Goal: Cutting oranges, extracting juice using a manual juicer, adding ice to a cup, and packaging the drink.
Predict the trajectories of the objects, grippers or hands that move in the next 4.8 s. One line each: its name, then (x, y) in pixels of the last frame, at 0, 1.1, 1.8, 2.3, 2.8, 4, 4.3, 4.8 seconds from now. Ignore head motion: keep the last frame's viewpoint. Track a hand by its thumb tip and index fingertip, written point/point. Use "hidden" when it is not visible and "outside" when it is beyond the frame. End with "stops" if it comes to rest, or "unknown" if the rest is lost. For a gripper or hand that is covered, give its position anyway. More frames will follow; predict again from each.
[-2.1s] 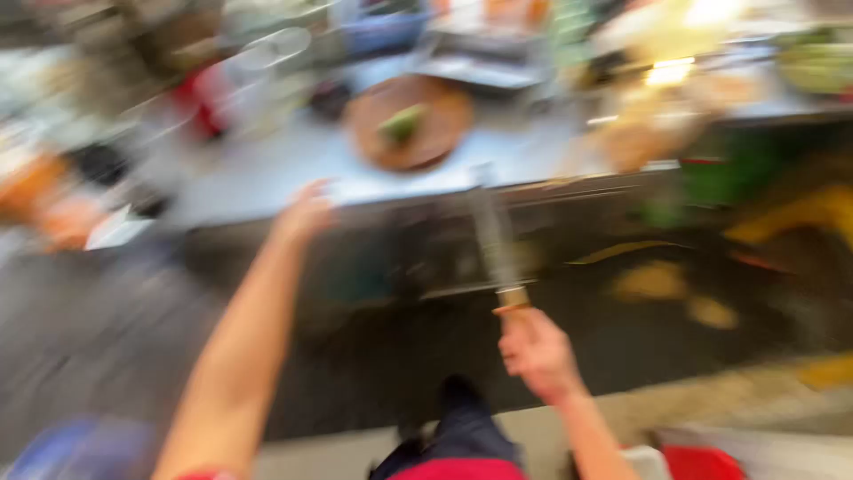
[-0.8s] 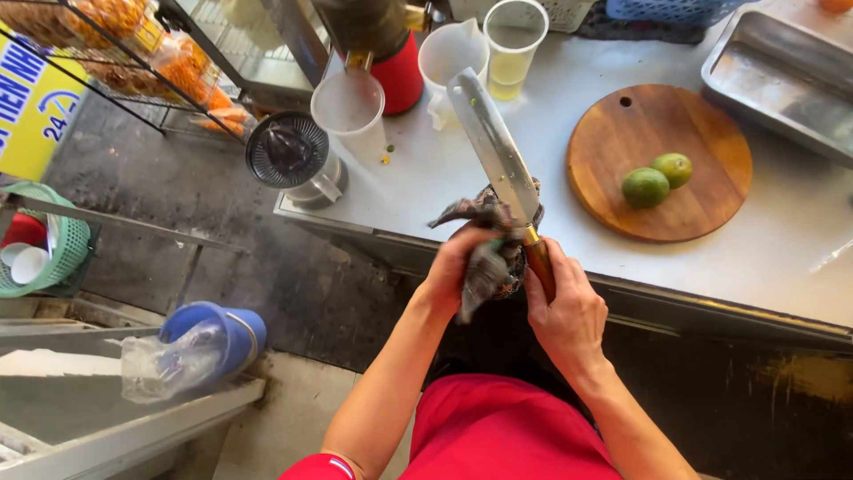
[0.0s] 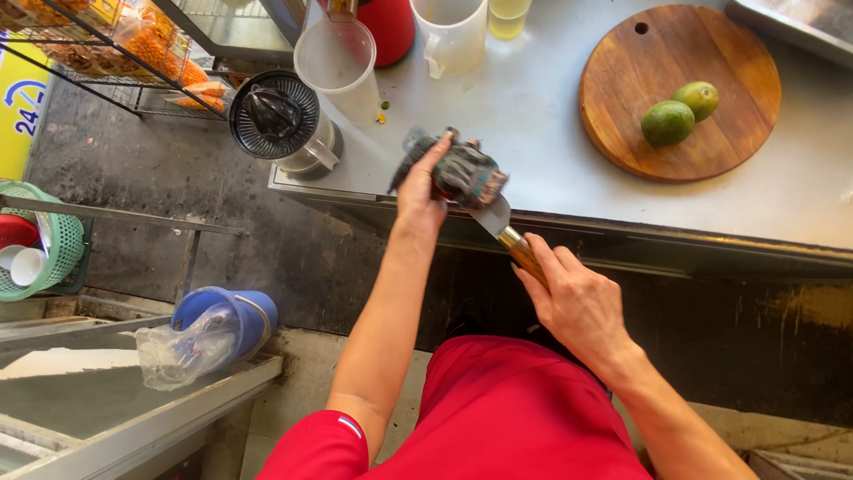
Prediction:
knife with wooden handle: (493, 220) (710, 122) (664, 89) (659, 113) (652, 133) (635, 122) (671, 110) (678, 72)
dark patterned cloth: (453, 171) (434, 148) stops
large green orange: (666, 123) (735, 76) (703, 51) (700, 51) (707, 56) hidden hidden hidden
yellowish green orange: (696, 100) (696, 100) (696, 100) (696, 100) (696, 100) (600, 111) (657, 88) (657, 88)
left hand: (449, 135)/(453, 136) (650, 127)/(635, 83) (635, 118)/(631, 81) (633, 122)/(630, 85) (635, 124)/(631, 90) (611, 127)/(580, 96) (650, 119)/(649, 71) (639, 116)/(645, 75)
right hand: (522, 273)/(532, 235) (726, 187)/(725, 156) (670, 153)/(673, 132) (665, 183)/(666, 163) (654, 184)/(652, 171) (656, 167)/(647, 159) (685, 159)/(677, 153) (684, 135)/(685, 119)

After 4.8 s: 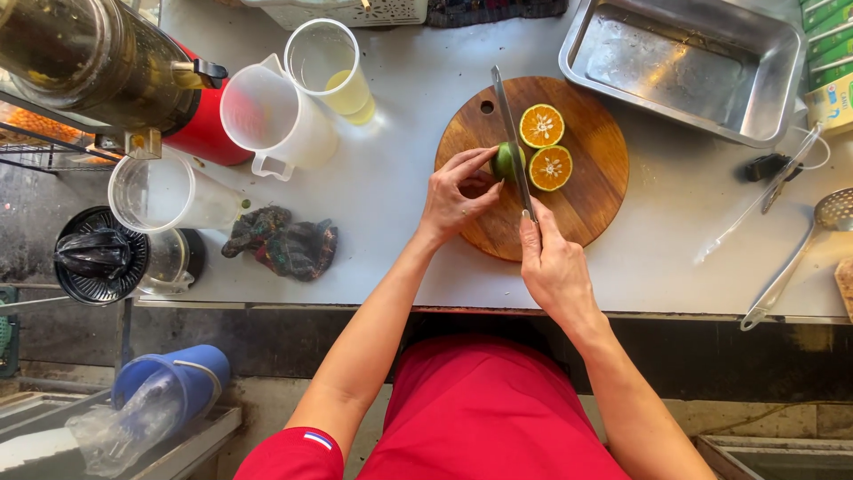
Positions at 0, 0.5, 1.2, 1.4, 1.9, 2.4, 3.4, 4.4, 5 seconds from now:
knife with wooden handle: (514, 153) (516, 165) (524, 194) (496, 221) (486, 207) (513, 181) (514, 227) (507, 199) (509, 229)
dark green orange: outside outside outside outside outside (485, 110) (478, 183) hidden hidden
left hand: (497, 187)/(495, 147) (498, 192)/(496, 152) (456, 145)/(455, 119) outside outside (501, 165)/(479, 123) (490, 200)/(484, 167) (448, 122)/(446, 100) outside
right hand: (525, 222)/(532, 196) (526, 237)/(530, 213) (538, 259)/(541, 240) (523, 272)/(521, 255) (513, 254)/(509, 240) (527, 239)/(530, 222) (518, 292)/(525, 260) (519, 269)/(525, 248) (529, 277)/(532, 256)

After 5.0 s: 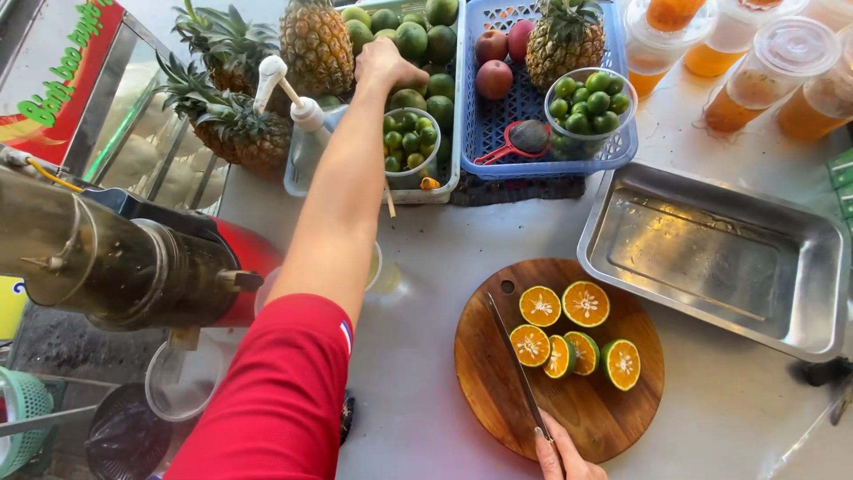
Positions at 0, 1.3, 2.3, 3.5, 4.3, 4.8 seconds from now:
knife with wooden handle: (521, 377) (508, 367) (524, 371) (493, 368) (487, 360) (484, 368)
green orange: (386, 45) (495, 337) hidden hidden hidden hidden
left hand: (425, 80)/(388, 56) (486, 364)/(484, 321) (463, 345)/(466, 320) unknown
right hand: (542, 438)/(546, 412) (512, 456)/(524, 416) (527, 450)/(535, 422) (512, 437)/(516, 400) (496, 445)/(508, 405) (497, 457)/(505, 417)

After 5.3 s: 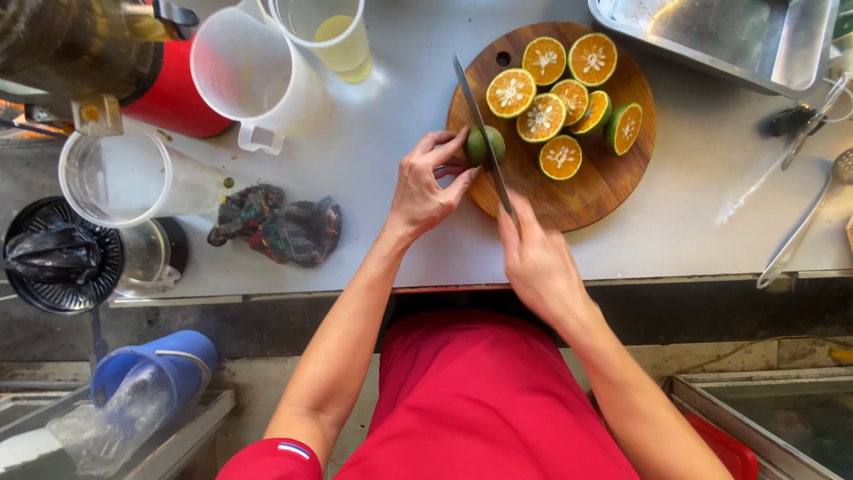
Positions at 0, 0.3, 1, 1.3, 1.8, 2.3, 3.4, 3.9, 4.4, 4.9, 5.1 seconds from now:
knife with wooden handle: (486, 147) (496, 147) (697, 142) hidden hidden hidden hidden hidden hidden hidden hidden
orange half with green rind: (592, 59) (592, 59) (617, 23) (586, 97) outside (30, 264) (21, 254) (30, 242) (38, 240) (53, 237) (59, 239)
orange half with green rind: hidden (478, 143) (477, 123) stops
left hand: (473, 170)/(468, 127) (465, 166)/(464, 128) (627, 44)/(600, 12) (613, 118)/(557, 52) (149, 282)/(101, 304) (157, 249)/(86, 277) (167, 238)/(95, 260) (175, 234)/(110, 253) (178, 236)/(110, 253) (185, 228)/(109, 245) (170, 239)/(115, 242)
right hand: (508, 226)/(511, 196) (521, 226)/(523, 197) (689, 190)/(711, 158) (638, 53)/(576, 51) outside (30, 247)/(37, 246) (24, 231)/(39, 233) (42, 225)/(44, 225) (51, 224)/(53, 223) (64, 222)/(64, 220) (79, 237)/(75, 225)

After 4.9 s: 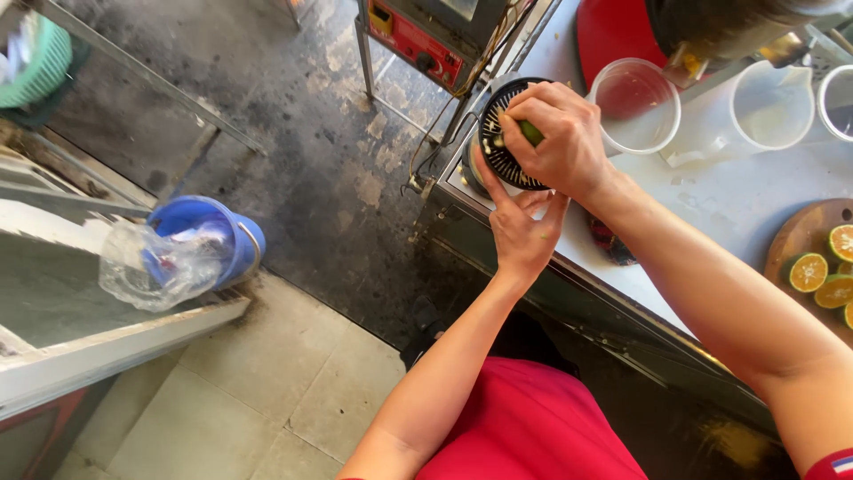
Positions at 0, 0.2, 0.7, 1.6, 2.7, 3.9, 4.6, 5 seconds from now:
orange half with green rind: (530, 132) (533, 136) (692, 150) (682, 182) stops
orange half with green rind: (808, 272) (808, 272) (808, 272) (784, 251) (542, 120) (540, 114) (542, 110) (545, 107)
left hand: (566, 191)/(473, 153) (557, 192)/(482, 154) (533, 208)/(480, 178) (807, 292)/(838, 221) (551, 178)/(471, 152) (540, 179)/(480, 149) (524, 162)/(481, 136) (526, 155)/(480, 124)
right hand: (505, 119)/(512, 118) (506, 138)/(519, 129) (720, 131)/(713, 114) (847, 224)/(799, 204) (509, 100)/(519, 114) (519, 94)/(516, 111) (519, 89)/(521, 109) (516, 87)/(522, 99)

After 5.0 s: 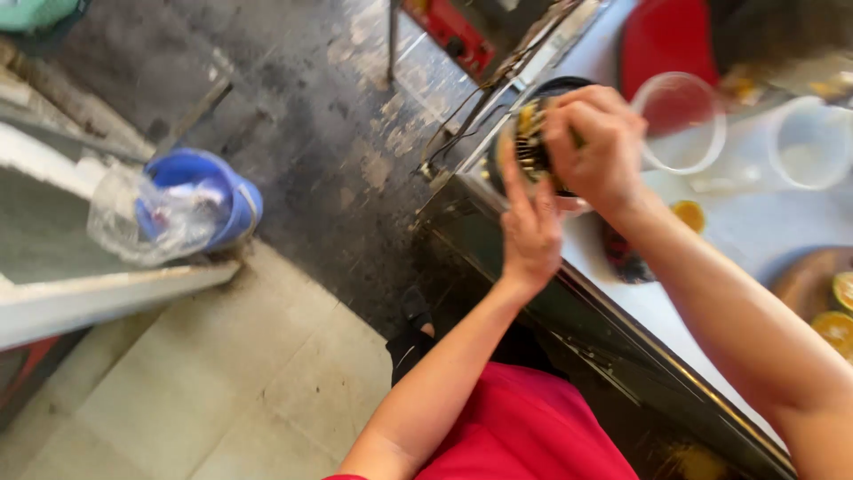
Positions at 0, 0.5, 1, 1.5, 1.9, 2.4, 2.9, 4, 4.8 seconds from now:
orange half with green rind: (573, 136) (649, 73) (721, 244) (696, 218) stops
orange half with green rind: outside outside outside outside (718, 231) (596, 136) (601, 143) (604, 135) (606, 133)
left hand: (544, 181)/(502, 140) (542, 181)/(505, 146) (741, 286)/(740, 260) outside (720, 273)/(703, 230) (595, 205)/(504, 163) (600, 209)/(510, 161) (599, 206)/(513, 155) (603, 204)/(516, 154)
right hand: (547, 109)/(551, 123) (680, 30)/(642, 45) (764, 238)/(761, 227) outside (799, 202)/(749, 199) (561, 120)/(569, 126) (565, 117)/(569, 130) (569, 106)/(567, 126) (573, 98)/(569, 119)

